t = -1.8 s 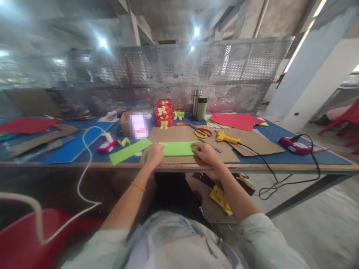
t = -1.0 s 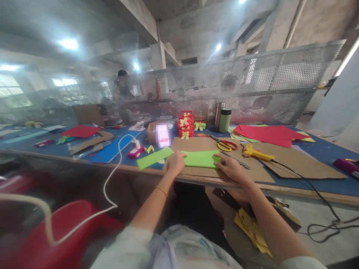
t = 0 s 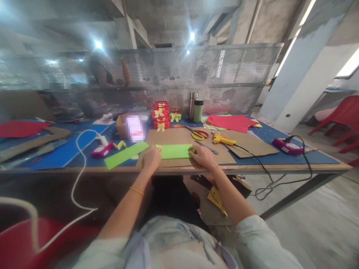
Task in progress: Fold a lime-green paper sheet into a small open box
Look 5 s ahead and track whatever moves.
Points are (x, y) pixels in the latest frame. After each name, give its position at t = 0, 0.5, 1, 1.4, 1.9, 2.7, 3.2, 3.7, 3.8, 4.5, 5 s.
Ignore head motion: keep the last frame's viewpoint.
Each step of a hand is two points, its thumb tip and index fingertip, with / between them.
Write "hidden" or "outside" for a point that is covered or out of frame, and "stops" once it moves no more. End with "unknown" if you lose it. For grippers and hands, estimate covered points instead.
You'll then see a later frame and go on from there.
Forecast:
lime-green paper sheet: (174, 151) (174, 151) (175, 152) (175, 152) (176, 155) (174, 157) stops
left hand: (155, 152)/(161, 151) (156, 152)/(160, 151) (156, 151)/(161, 151) (156, 152)/(162, 152) (156, 156)/(160, 151) (164, 164)/(160, 158) (163, 164)/(160, 158) (164, 167)/(161, 158) (164, 167)/(161, 159) (163, 166)/(160, 159) (165, 164)/(161, 159)
right hand: (191, 152)/(189, 151) (190, 152)/(191, 153) (191, 152)/(191, 153) (192, 152)/(192, 153) (194, 156)/(193, 156) (195, 156)/(194, 158) stops

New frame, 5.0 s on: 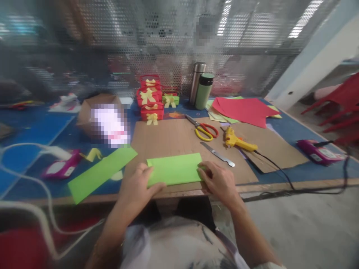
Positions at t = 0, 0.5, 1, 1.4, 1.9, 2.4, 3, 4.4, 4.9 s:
left hand: (162, 181)/(155, 170) (160, 179)/(154, 171) (158, 180)/(155, 173) (161, 176)/(161, 167) stops
right hand: (201, 169)/(199, 168) (202, 170)/(200, 168) (203, 171)/(200, 168) (202, 168)/(194, 167) (205, 171)/(194, 167) (207, 172)/(195, 167) (172, 192)/(171, 191) (220, 183)/(214, 183) (222, 151)/(222, 156)

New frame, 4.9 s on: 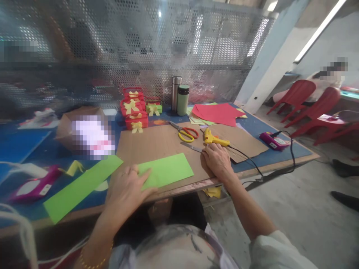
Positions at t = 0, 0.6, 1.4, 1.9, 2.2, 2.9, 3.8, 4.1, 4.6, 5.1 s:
lime-green paper sheet: (165, 171) (171, 164) stops
left hand: (152, 186)/(149, 171) (160, 178)/(159, 168) (171, 190)/(163, 177) (157, 193)/(150, 182) (153, 183)/(148, 187) (168, 174)/(158, 176) (168, 178)/(162, 182) (156, 177)/(154, 182) (141, 179)/(139, 185) (154, 185)/(154, 180)
right hand: (203, 151)/(204, 156) (176, 185)/(173, 180) (179, 184)/(174, 180) stops

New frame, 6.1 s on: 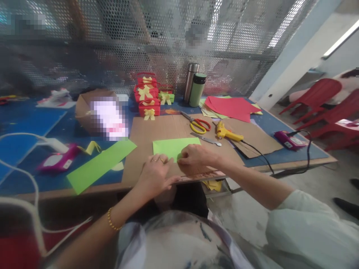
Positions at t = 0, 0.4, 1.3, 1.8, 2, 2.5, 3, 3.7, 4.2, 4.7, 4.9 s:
left hand: (178, 177)/(173, 162) (176, 176)/(172, 160) (176, 176)/(173, 161) (173, 174)/(170, 161) (171, 174)/(170, 162) (173, 174)/(171, 161) (176, 162)/(170, 163) (175, 159)/(173, 162) (152, 162)/(151, 167) (176, 170)/(172, 160) (187, 179)/(183, 163)
right hand: (179, 161)/(186, 164) (196, 159)/(204, 163) (208, 158)/(212, 162) (210, 159)/(214, 163) (209, 157)/(215, 161) (195, 158)/(197, 163) (192, 156)/(196, 158) (191, 156)/(196, 158) (192, 157)/(196, 159) (191, 156)/(196, 159) (187, 160)/(189, 163)

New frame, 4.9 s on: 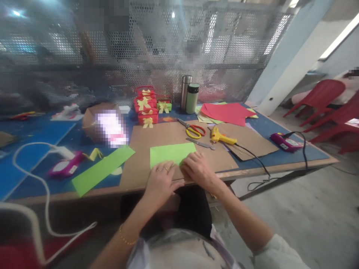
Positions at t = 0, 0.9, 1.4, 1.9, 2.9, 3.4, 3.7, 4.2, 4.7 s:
lime-green paper sheet: (173, 155) (174, 155) (174, 156) (173, 157) (170, 170) (170, 158) (170, 154) stops
left hand: (182, 182)/(179, 167) (182, 186)/(178, 167) (163, 189)/(160, 172) (165, 189)/(161, 172) (152, 188)/(161, 187) (154, 177)/(160, 173) (153, 167)/(153, 172) (152, 166)/(151, 160) (151, 166)/(154, 165)
right hand: (183, 164)/(185, 168) (192, 165)/(191, 168) (189, 165)/(189, 167) (177, 156)/(179, 150) (196, 181)/(186, 181) (193, 170)/(186, 171) (193, 165)/(188, 166) (194, 158)/(191, 153) (194, 160)/(196, 159)

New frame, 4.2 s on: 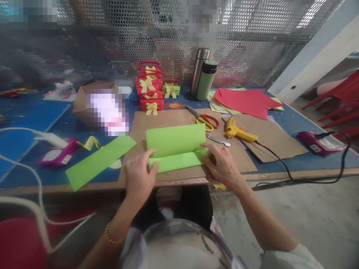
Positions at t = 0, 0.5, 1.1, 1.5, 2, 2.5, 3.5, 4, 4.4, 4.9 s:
left hand: (154, 161)/(154, 153) (154, 160)/(157, 159) (152, 161)/(151, 158) (152, 162)/(151, 159) (152, 164)/(150, 160) (151, 164)/(151, 162) (156, 160)/(171, 157) (158, 162)/(176, 155) (164, 163)/(183, 153) (169, 168)/(182, 154)
right hand: (204, 155)/(200, 148) (203, 156)/(205, 155) (205, 155)/(209, 155) (206, 156)/(209, 155) (207, 157)/(209, 156) (207, 158)/(210, 157) (206, 154)/(205, 152) (197, 158)/(194, 160) (195, 161)/(188, 157) (189, 172)/(184, 161)

